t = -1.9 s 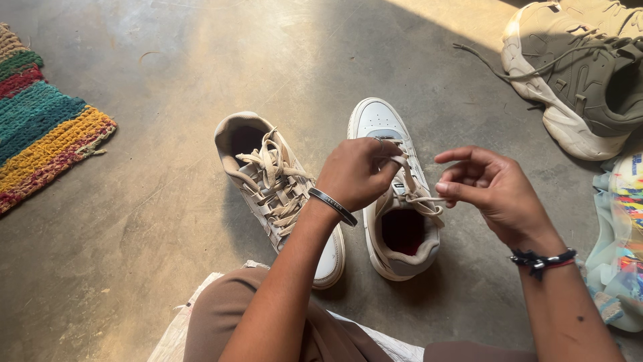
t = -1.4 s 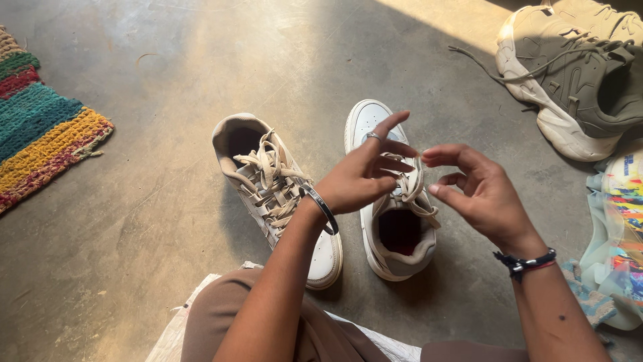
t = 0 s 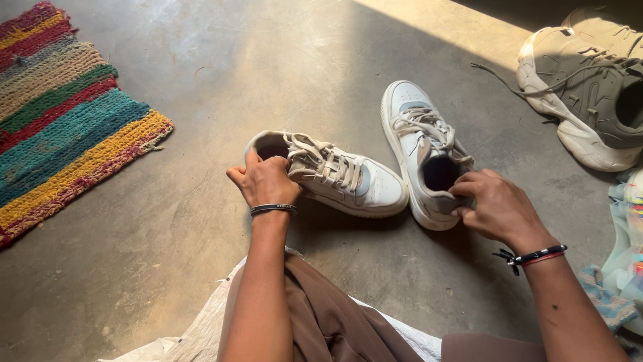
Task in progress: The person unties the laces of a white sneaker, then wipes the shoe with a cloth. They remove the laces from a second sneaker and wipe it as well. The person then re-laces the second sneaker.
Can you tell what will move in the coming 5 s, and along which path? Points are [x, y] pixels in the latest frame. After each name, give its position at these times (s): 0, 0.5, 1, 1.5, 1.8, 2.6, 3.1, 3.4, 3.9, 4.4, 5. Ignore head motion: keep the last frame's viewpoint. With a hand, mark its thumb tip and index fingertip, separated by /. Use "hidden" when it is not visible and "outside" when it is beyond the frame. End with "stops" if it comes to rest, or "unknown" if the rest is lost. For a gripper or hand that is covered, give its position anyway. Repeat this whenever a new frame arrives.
white sneaker with beige laces: [330, 176] [316, 140] [311, 137] [311, 143] [312, 142] [300, 146] [265, 151] [265, 149] [253, 153] [233, 151] [226, 159]
white sneaker with beige laces: [424, 154] [416, 152] [382, 160] [384, 160] [382, 160] [352, 143] [316, 137] [315, 136] [296, 134] [275, 134] [265, 135]
left hand: [290, 182]/[291, 168] [312, 151]/[304, 159] [291, 157]/[274, 136] [279, 140]/[276, 132] [272, 127]/[268, 133] [317, 195]/[317, 191] [312, 203]/[305, 198] [308, 205]/[299, 197] [297, 199]/[290, 196] [260, 196]/[263, 192] [280, 180]/[260, 163]
right hand: [457, 213]/[454, 195] [427, 209]/[425, 193] [387, 225]/[383, 209] [389, 226]/[385, 211] [390, 226]/[384, 209] [339, 213]/[342, 202] [329, 200]/[325, 185] [327, 206]/[323, 183] [317, 197]/[309, 181] [299, 201]/[290, 190] [296, 213]/[280, 177]

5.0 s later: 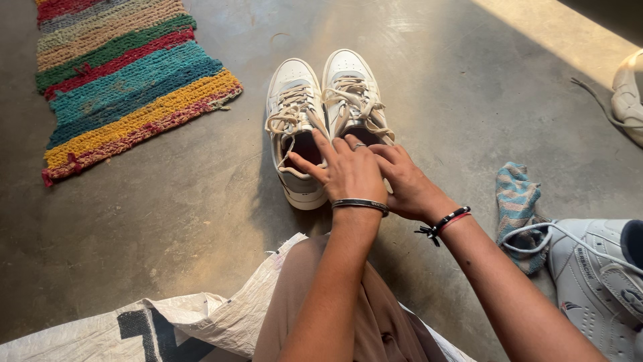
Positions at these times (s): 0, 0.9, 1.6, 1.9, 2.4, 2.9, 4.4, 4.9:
white sneaker with beige laces: [354, 113] [370, 125] stops
gray high-top sneaker: [601, 287] [601, 287] [631, 268] [582, 235] [504, 178] [503, 174] [503, 174] [502, 188]
blue and gray striped cloth: [519, 213] [546, 213] [490, 197] [474, 173] [471, 186] [466, 207] [529, 214] [529, 214]
gray shoelace: [553, 237] [553, 237] [553, 237] [553, 237] [553, 237] [452, 203] outside [585, 140]
left hand: [364, 162]/[346, 140] [532, 221]/[556, 206] [456, 181]/[458, 169] [437, 155]/[432, 141] [439, 163]/[439, 147] [447, 188]/[451, 175] [557, 233]/[534, 230] [533, 133]/[543, 152]
right hand: [369, 198]/[361, 158] [635, 257]/outside [544, 240]/[540, 226] [521, 236]/[503, 216] [509, 234]/[503, 234] [536, 245]/[520, 244] outside [484, 222]/[523, 168]

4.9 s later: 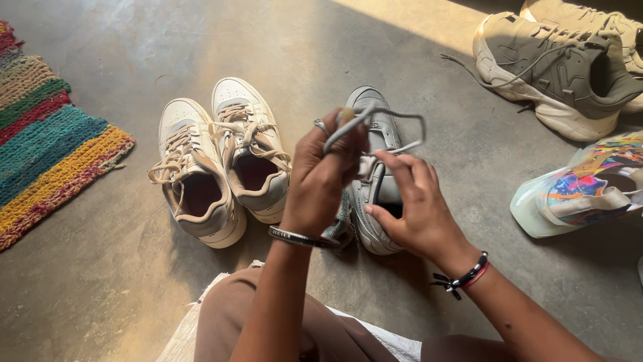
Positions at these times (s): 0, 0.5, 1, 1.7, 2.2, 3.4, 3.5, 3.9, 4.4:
gray high-top sneaker: [378, 176] [373, 163] [381, 172] [381, 172] [381, 172] [377, 161] [376, 162] [376, 162] [375, 170]
blue and gray striped cloth: [340, 216] [340, 216] [340, 216] [340, 216] [343, 210] [467, 161] [468, 167] [460, 149] [439, 177]
gray shoelace: [382, 126] hidden [540, 130] [493, 192] [453, 218] stops
left hand: [349, 129]/[366, 142] [443, 186]/[465, 161] [396, 153]/[395, 150] [366, 142]/[373, 151] [335, 200]/[331, 167] [430, 183]/[400, 206] [428, 187]/[404, 204] [358, 173]/[354, 168] [347, 175]/[344, 172]
right hand: [369, 212]/[381, 155] [414, 170]/[406, 158] [592, 95]/[554, 131] [493, 171]/[502, 188] [479, 183]/[478, 172] [466, 153]/[471, 137] [466, 158]/[479, 141] [447, 147]/[469, 100] [449, 159]/[448, 135]

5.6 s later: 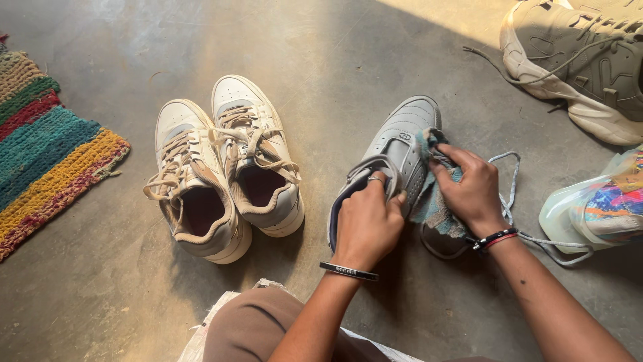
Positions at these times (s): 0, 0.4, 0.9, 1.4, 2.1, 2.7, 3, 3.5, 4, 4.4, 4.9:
blue and gray striped cloth: [436, 186] [423, 175] [401, 129] [372, 121] [451, 129] [430, 179] [424, 171] [400, 128] [427, 201] [432, 186] [430, 181]
left hand: [401, 197]/[384, 184] [410, 200]/[394, 189] [408, 197]/[396, 191] [406, 198]/[395, 192] [403, 197]/[390, 188] [401, 196]/[390, 187] [402, 195]/[393, 189] [407, 198]/[391, 186] [409, 202]/[390, 193] [410, 203]/[398, 192] [398, 204]/[398, 188]
right hand: [437, 168]/[438, 151] [426, 168]/[426, 156] [408, 143]/[399, 128] [393, 150]/[375, 140] [448, 124]/[438, 102] [432, 151]/[424, 136] [415, 157]/[400, 146] [407, 134]/[400, 117] [411, 182]/[401, 166] [409, 167]/[395, 158] [432, 146]/[425, 135]

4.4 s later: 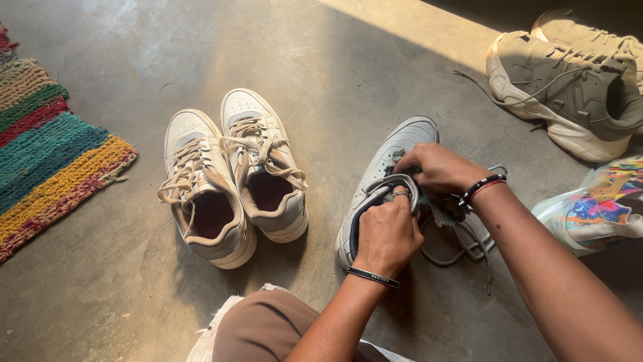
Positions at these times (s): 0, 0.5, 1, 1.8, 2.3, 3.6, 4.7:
gray high-top sneaker: [385, 183] [390, 173] [392, 178] [400, 189] [396, 193] [412, 190] [411, 192]
blue and gray striped cloth: [434, 199] [433, 193] [415, 183] [453, 191] [424, 150] [486, 188] [413, 162]
left hand: [414, 214]/[402, 203] [402, 215]/[402, 199] [400, 224]/[394, 218] [384, 197]/[384, 201] [380, 199]/[385, 203] [401, 196]/[391, 222] [394, 190]/[386, 212]
right hand: [411, 181]/[397, 172] [433, 161]/[427, 151] [399, 189]/[405, 170] [460, 165]/[465, 153] [413, 158]/[409, 148] [481, 196]/[490, 185] [416, 175]/[414, 160]

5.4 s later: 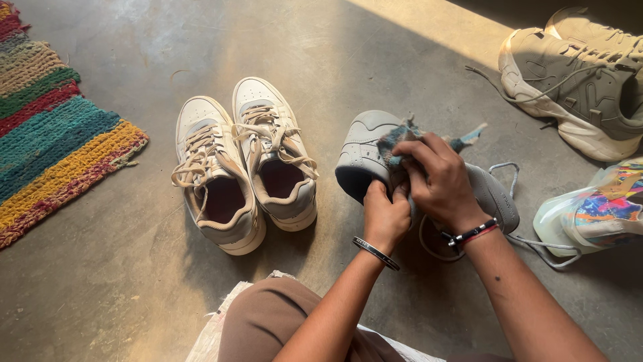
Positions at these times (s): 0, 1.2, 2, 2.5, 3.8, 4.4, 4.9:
gray high-top sneaker: [417, 176] [440, 185] [436, 179] [428, 179] [414, 174] [426, 172] [427, 168]
blue and gray striped cloth: [412, 143] [393, 149] [320, 165] [442, 154] [470, 140] [462, 171] [456, 189]
left hand: [403, 183]/[397, 186] [420, 210]/[416, 202] [420, 204]/[416, 204] [411, 179]/[396, 201] [433, 198]/[398, 207] [435, 208]/[405, 203] [404, 158]/[387, 191]
right hand: [409, 162]/[397, 149] [337, 181]/[328, 183] [330, 188]/[316, 187] [453, 178]/[444, 155] [492, 117]/[491, 101] [468, 175]/[461, 165] [461, 165]/[467, 181]

